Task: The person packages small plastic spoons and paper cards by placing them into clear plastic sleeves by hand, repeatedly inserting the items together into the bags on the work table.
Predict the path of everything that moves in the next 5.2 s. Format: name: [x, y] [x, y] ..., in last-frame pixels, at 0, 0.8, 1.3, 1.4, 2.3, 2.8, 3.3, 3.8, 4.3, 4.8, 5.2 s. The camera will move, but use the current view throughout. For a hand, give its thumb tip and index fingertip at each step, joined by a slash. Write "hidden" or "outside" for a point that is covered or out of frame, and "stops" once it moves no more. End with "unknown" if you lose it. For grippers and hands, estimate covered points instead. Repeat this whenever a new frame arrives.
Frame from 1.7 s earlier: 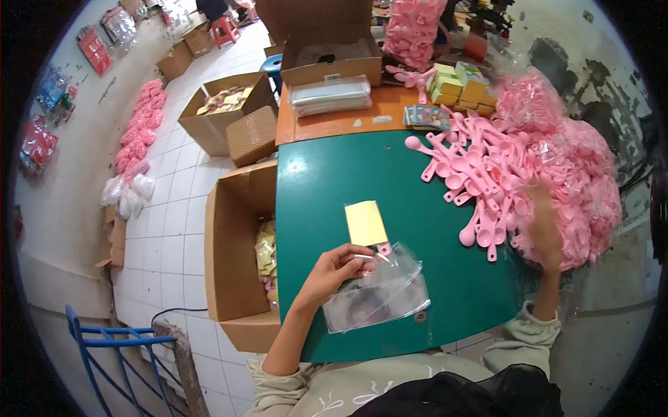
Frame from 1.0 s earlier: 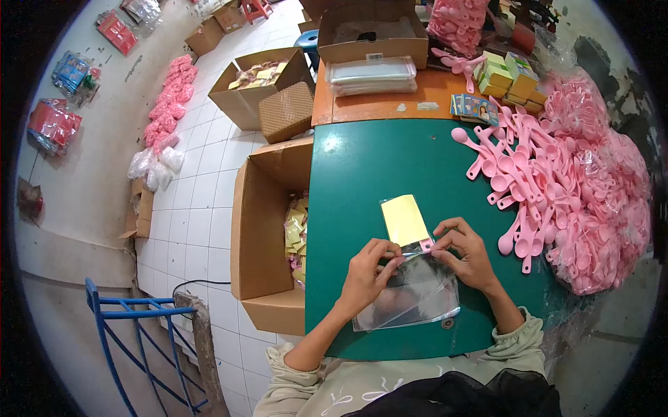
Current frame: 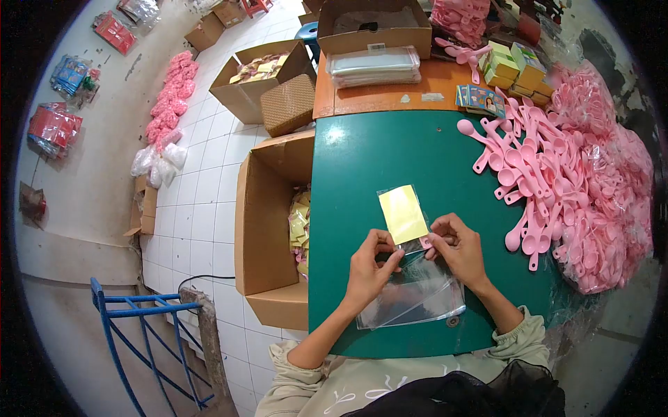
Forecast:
clear plastic sleeve: [417, 284] [417, 284] [429, 271] [430, 263] [427, 257] [424, 258] [433, 246] [419, 215] [416, 221] [421, 227] [433, 247]
pink plastic spoon: hidden hidden [518, 176] [499, 175] [465, 226] [456, 231] [447, 239] [401, 246] [400, 251] [399, 256] [409, 263]
picture card with yellow back: hidden hidden hidden hidden hidden hidden hidden hidden [480, 100] [464, 159] [459, 237]
left hand: [402, 251]/[394, 242] [365, 254]/[357, 233] [428, 257]/[427, 242] [426, 252]/[422, 242] [424, 245]/[420, 230] [424, 247]/[422, 231] [424, 241]/[430, 242] [399, 205]/[418, 209] [398, 211]/[416, 215] [405, 216]/[420, 217] [421, 234]/[428, 233]
right hand: [432, 235]/[432, 228] [516, 189]/[511, 174] [519, 190]/[520, 172] [507, 197]/[505, 170] [482, 217]/[500, 198] [470, 226]/[491, 207] [470, 225]/[482, 211] [492, 104]/[493, 109] [499, 102]/[506, 104] [499, 153]/[495, 139] [485, 224]/[484, 217]

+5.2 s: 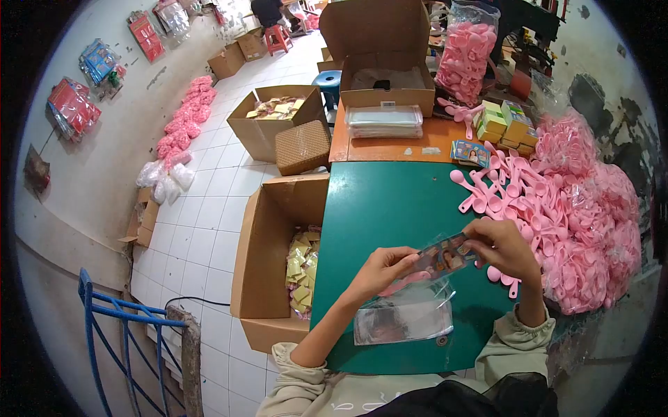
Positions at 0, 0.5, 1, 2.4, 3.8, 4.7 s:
clear plastic sleeve: [426, 266] [427, 280] [426, 266] [411, 245] stops
pink plastic spoon: [405, 281] [414, 292] [421, 274] hidden [417, 258] [417, 264]
picture card with yellow back: [447, 256] [434, 273] [425, 261] [410, 237] [406, 237] [404, 243]
left hand: [416, 256]/[421, 258] [412, 277]/[410, 246] [400, 270]/[402, 242] [398, 270]/[395, 252] [396, 275]/[402, 262] [397, 271]/[391, 264]
right hand: [466, 245]/[466, 241] [442, 275]/[441, 267] [441, 264]/[446, 264] [414, 289]/[416, 282] [419, 275]/[424, 261] [423, 263]/[425, 254]

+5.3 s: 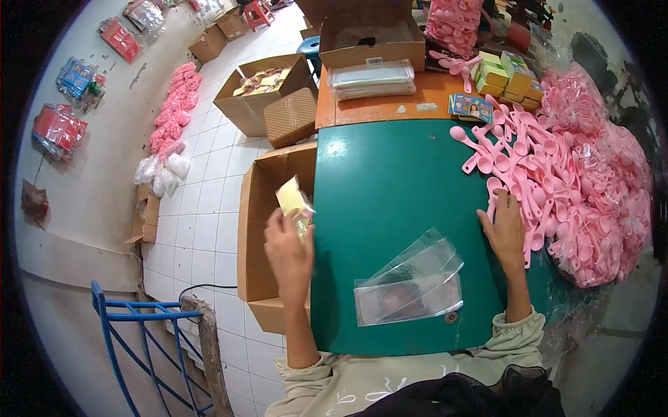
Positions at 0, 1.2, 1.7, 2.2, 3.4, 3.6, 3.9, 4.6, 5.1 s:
clear plastic sleeve: [412, 266] [420, 256] [420, 263] [433, 257] [417, 191] [421, 195] [434, 220] [429, 246] [431, 242]
pink plastic spoon: [493, 200] [458, 220] [452, 229] [438, 248] [396, 214] [399, 220] [412, 233] [418, 255] [422, 248]
picture card with yellow back: hidden hidden hidden hidden [479, 108] [458, 163] [453, 208] [427, 238] [419, 236]
left hand: [320, 228]/[308, 209] [424, 250]/[426, 239] [422, 249]/[422, 238] [432, 240]/[435, 231] [403, 177]/[417, 183] [410, 184]/[421, 191] [430, 205]/[435, 205] [392, 247]/[392, 209] [393, 240]/[383, 199]
right hand: [485, 212]/[496, 191] [476, 211]/[479, 193] [468, 220]/[473, 201] [453, 233]/[463, 210] [490, 105]/[494, 102] [481, 152]/[480, 142] [470, 207]/[473, 195] [450, 240]/[457, 238] [440, 233]/[453, 230]

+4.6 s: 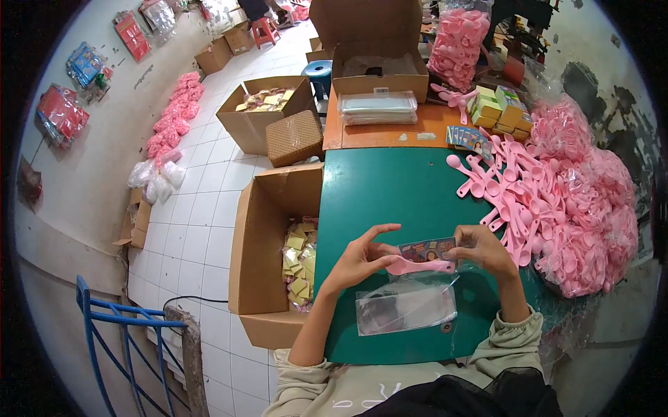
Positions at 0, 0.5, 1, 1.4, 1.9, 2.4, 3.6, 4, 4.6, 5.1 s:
clear plastic sleeve: [430, 256] [432, 254] [410, 231] [411, 232] [410, 239] [410, 233] [410, 229] [409, 230] [309, 217] hidden
pink plastic spoon: [420, 266] [423, 260] [423, 257] [422, 254] [422, 251] [423, 251] hidden [422, 250] hidden hidden
picture card with yellow back: [428, 251] [420, 249] [410, 222] [410, 223] [409, 228] [410, 227] [410, 227] [409, 227] [308, 213] hidden
clear plastic sleeve: [417, 293] [417, 293] [417, 293] [417, 293] [417, 293] [417, 293] [417, 293] [417, 293] [417, 293] [432, 271]
left hand: [397, 258]/[397, 225] [396, 253]/[388, 216] [398, 259]/[391, 232] [399, 259]/[394, 234] [402, 261]/[391, 231] [402, 261]/[408, 261] [405, 258]/[399, 257] [404, 255]/[394, 244] [301, 244]/[289, 223] [424, 271]/[427, 252]
right hand: [448, 252]/[454, 252] [439, 246]/[450, 244] [420, 276]/[417, 262] [411, 281]/[413, 272] [432, 286]/[435, 278] [622, 252]/[625, 248] [428, 247]/[432, 247] [427, 249]/[430, 240] [488, 207]/[492, 198] [482, 223]/[486, 214]

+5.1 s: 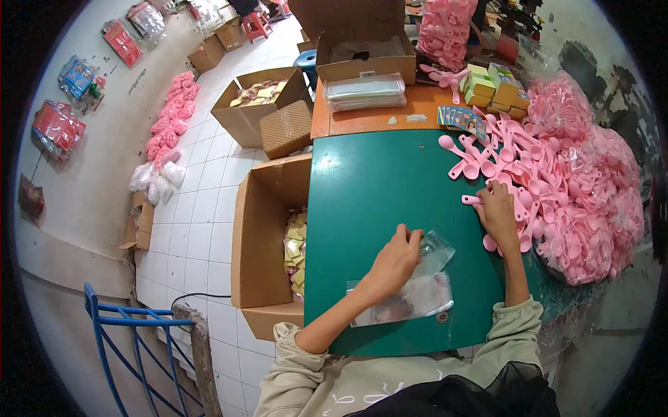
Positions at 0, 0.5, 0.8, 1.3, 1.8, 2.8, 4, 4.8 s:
clear plastic sleeve: [423, 259] [420, 255] [411, 252] [412, 252] [412, 254] [420, 245] [412, 235] [425, 260]
pink plastic spoon: [480, 199] [475, 203] [452, 227] [448, 218] [444, 223] [433, 234] [394, 254] [415, 275]
picture card with yellow back: hidden hidden hidden hidden hidden hidden [460, 155] [437, 257]
left hand: [416, 259]/[418, 238] [412, 248]/[411, 239] [405, 240]/[401, 234] [412, 240]/[406, 225] [413, 241]/[411, 225] [414, 238]/[421, 248] [406, 222]/[420, 229] [426, 252]/[420, 219]
right hand: [478, 206]/[482, 197] [477, 196]/[484, 178] [453, 214]/[453, 197] [469, 204]/[465, 193] [464, 211]/[461, 200] [451, 218]/[459, 201] [481, 146]/[478, 140] [435, 264]/[428, 247]

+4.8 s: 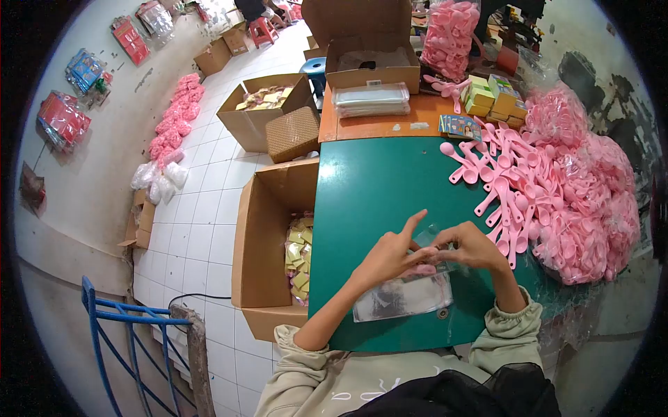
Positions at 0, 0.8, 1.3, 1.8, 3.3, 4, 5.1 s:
clear plastic sleeve: [428, 253] [429, 229] [405, 220] [405, 222] [405, 221] [407, 218] [396, 220]
pink plastic spoon: [417, 270] [416, 231] [417, 230] hidden [412, 235] [418, 238] [408, 240]
picture card with yellow back: [438, 253] [417, 221] [403, 209] [403, 212] [404, 211] [406, 215] [396, 216]
left hand: [429, 248]/[422, 217] [391, 234]/[384, 207] [396, 249]/[391, 221] [398, 250]/[390, 220] [394, 247]/[403, 238] [401, 247]/[397, 242] [389, 243]/[380, 215]
right hand: [436, 260]/[429, 244] [439, 225]/[441, 220] [417, 267]/[415, 255] [407, 269]/[409, 260] [423, 248]/[422, 234] [425, 236]/[429, 236] [448, 230]/[437, 222]

